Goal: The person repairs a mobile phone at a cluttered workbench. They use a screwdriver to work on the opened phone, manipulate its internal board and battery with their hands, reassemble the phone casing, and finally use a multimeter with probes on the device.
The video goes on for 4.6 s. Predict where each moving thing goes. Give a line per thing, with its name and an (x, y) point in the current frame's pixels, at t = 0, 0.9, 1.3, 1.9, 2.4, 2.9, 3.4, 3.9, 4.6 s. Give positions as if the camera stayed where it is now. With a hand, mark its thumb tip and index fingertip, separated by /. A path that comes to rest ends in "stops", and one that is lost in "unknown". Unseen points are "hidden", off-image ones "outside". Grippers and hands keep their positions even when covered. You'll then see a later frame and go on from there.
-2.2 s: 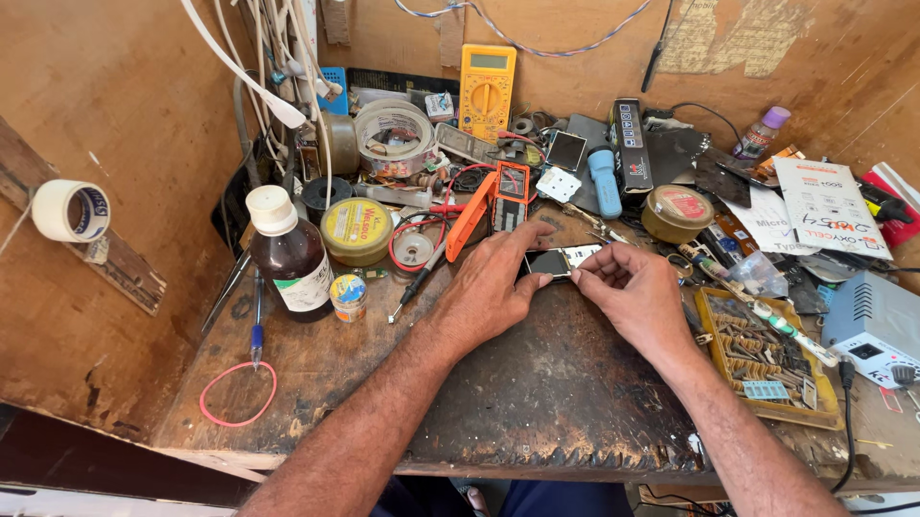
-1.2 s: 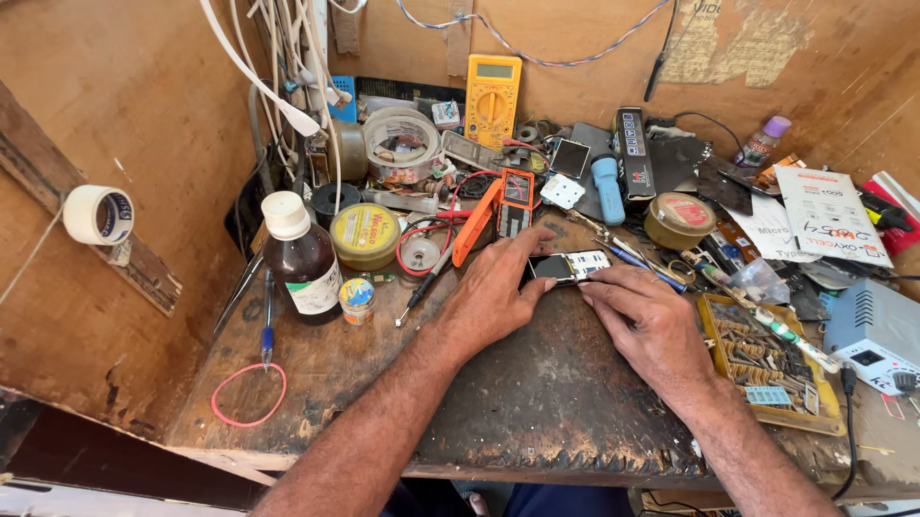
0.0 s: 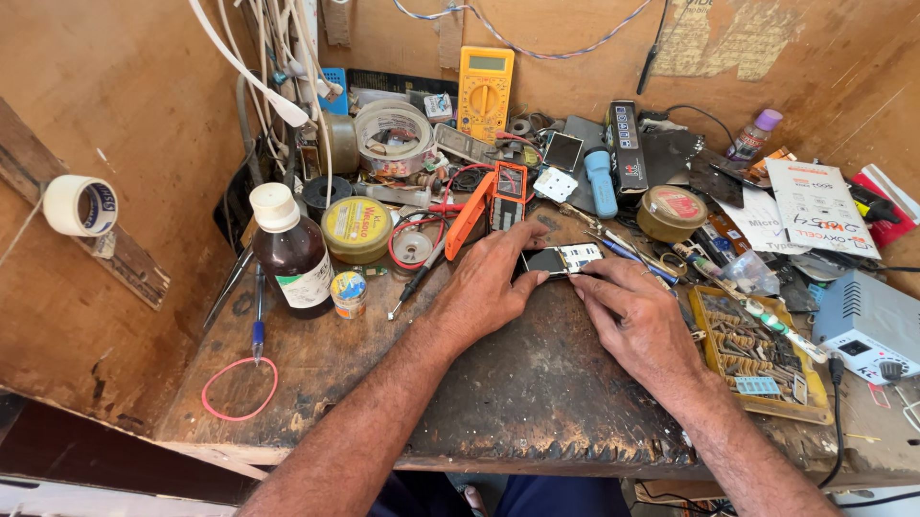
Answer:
opened mobile phone with screen and exposed board: (561, 260) (561, 258) (561, 258) (560, 259) (561, 258) (564, 265) (564, 269) (581, 240) (527, 251)
left hand: (541, 277)/(542, 228) (541, 275)/(539, 231) (541, 274)/(540, 232) (541, 274)/(541, 232) (541, 274)/(542, 230) (544, 286)/(543, 218) (543, 277)/(538, 207) (548, 253)/(534, 225) (537, 266)/(530, 235)
right hand: (582, 299)/(576, 279) (584, 298)/(574, 278) (583, 299)/(573, 279) (582, 297)/(574, 278) (585, 291)/(582, 265) (580, 293)/(587, 237) (576, 305)/(592, 258) (578, 271)/(625, 237) (528, 303)/(573, 242)

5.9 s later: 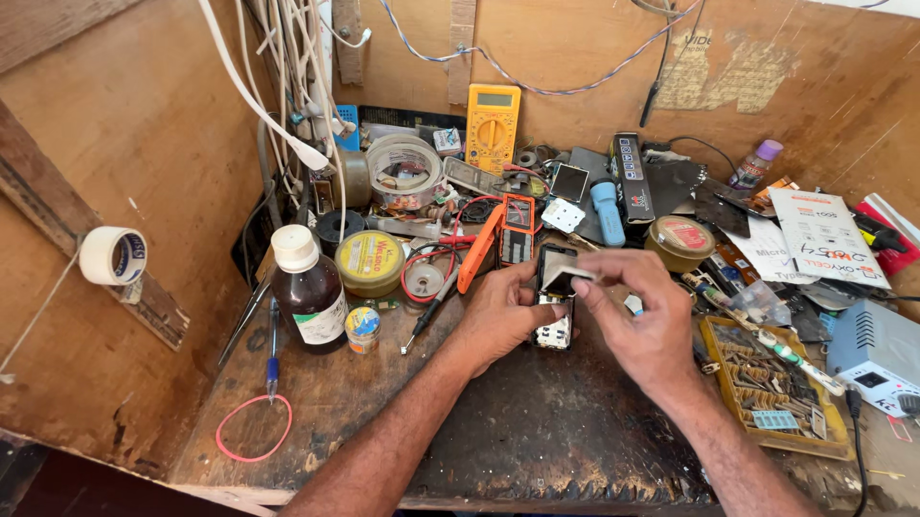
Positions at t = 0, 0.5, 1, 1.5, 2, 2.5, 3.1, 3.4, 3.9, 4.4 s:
left hand: (559, 313)/(567, 275) (563, 310)/(573, 282) (562, 313)/(569, 299) (563, 315)/(572, 299) (564, 316)/(573, 299) (561, 318)/(564, 310) (561, 314)/(569, 303) stops
right hand: (577, 290)/(583, 268) (595, 254)/(591, 246) (550, 257)/(556, 260) (559, 261)/(560, 259) (571, 248)/(569, 254) (548, 261)/(557, 263) (549, 276)/(555, 263) (566, 268)/(564, 259) (564, 265)/(561, 261) (557, 275)/(559, 264)

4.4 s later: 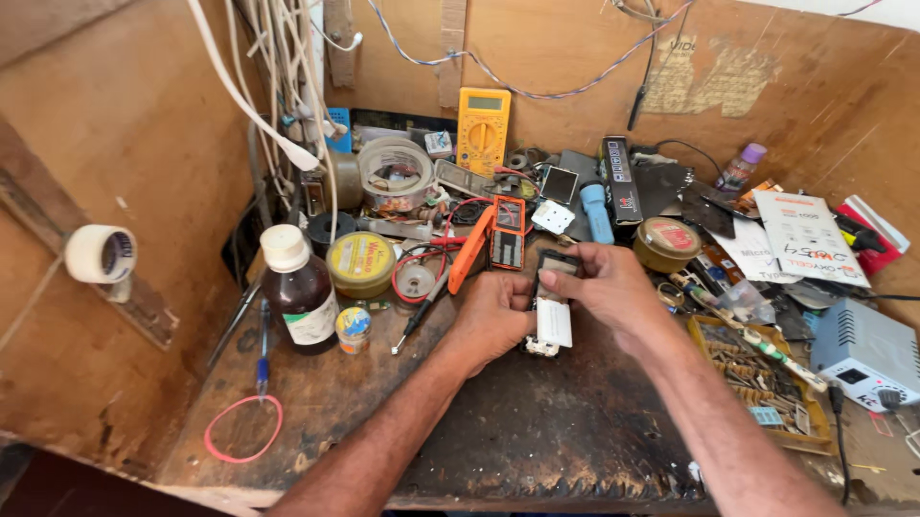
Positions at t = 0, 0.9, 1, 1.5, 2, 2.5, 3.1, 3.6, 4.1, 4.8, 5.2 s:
opened mobile phone with screen and exposed board: (551, 303) (553, 304) (553, 305) (549, 302) (549, 304) (553, 302) (549, 305) (548, 305) (539, 291) (545, 297) (538, 288)
left hand: (553, 314)/(558, 305) (549, 318)/(561, 302) (549, 319)/(560, 303) (549, 318)/(559, 299) (548, 317)/(556, 303) (550, 315)/(558, 304) (549, 316)/(558, 304) (549, 319)/(557, 304) (539, 303)/(544, 293) (552, 312)/(555, 294) (544, 303)/(548, 286)
right hand: (546, 277)/(547, 266) (554, 263)/(558, 263) (548, 266)/(555, 262) (588, 242)/(566, 252) (557, 262)/(552, 261) (543, 284)/(543, 260) (550, 271)/(545, 260) (565, 264)/(557, 260) (555, 329)/(568, 287) (549, 270)/(563, 247) (568, 262)/(555, 260)

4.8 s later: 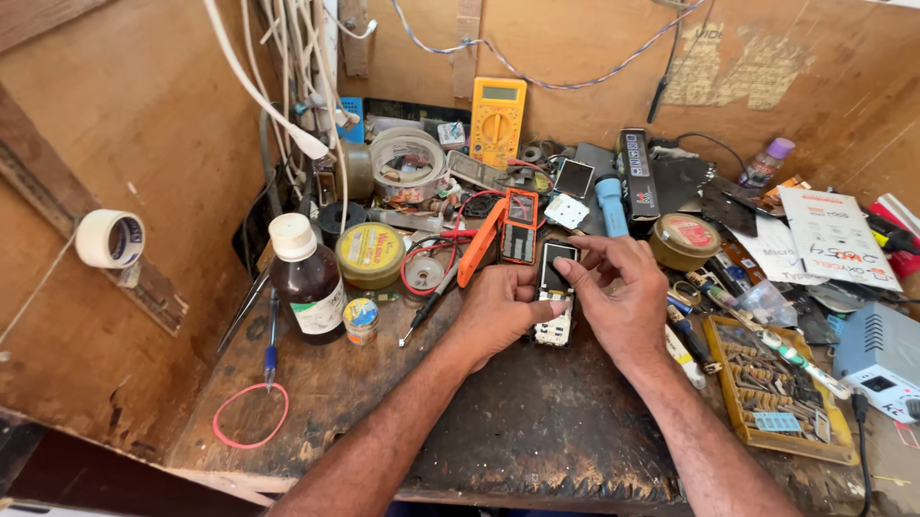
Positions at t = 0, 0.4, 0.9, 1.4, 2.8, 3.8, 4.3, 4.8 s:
opened mobile phone with screen and exposed board: (556, 293) (549, 283) (548, 286) (548, 283) (538, 266) (557, 279) stops
left hand: (563, 309)/(566, 290) (555, 298)/(560, 281) (555, 301)/(555, 267) (553, 299)/(553, 263) (535, 281)/(539, 266) (556, 295)/(561, 290) (555, 306)/(562, 291) (552, 281)/(565, 297)
right hand: (560, 265)/(576, 242) (580, 257)/(567, 255) (574, 256)/(569, 238) (559, 261)/(565, 230) (550, 280)/(547, 281) (575, 257)/(571, 268) (573, 247)/(569, 259) (587, 245)/(580, 261)

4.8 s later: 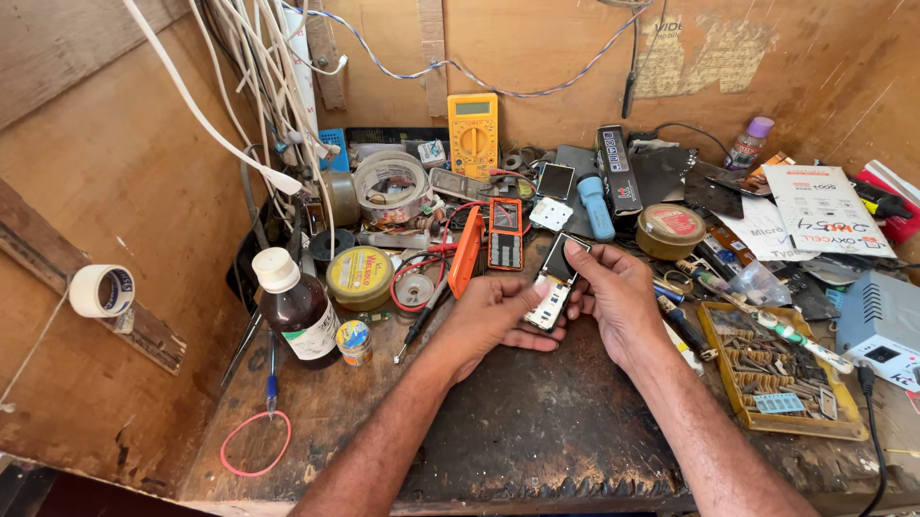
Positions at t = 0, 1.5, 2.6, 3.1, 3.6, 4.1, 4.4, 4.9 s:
left hand: (542, 285)/(559, 300) (541, 305)/(549, 298) (537, 297)/(547, 287) (534, 303)/(539, 297) (533, 294)/(539, 287) (542, 289)/(544, 284) stops

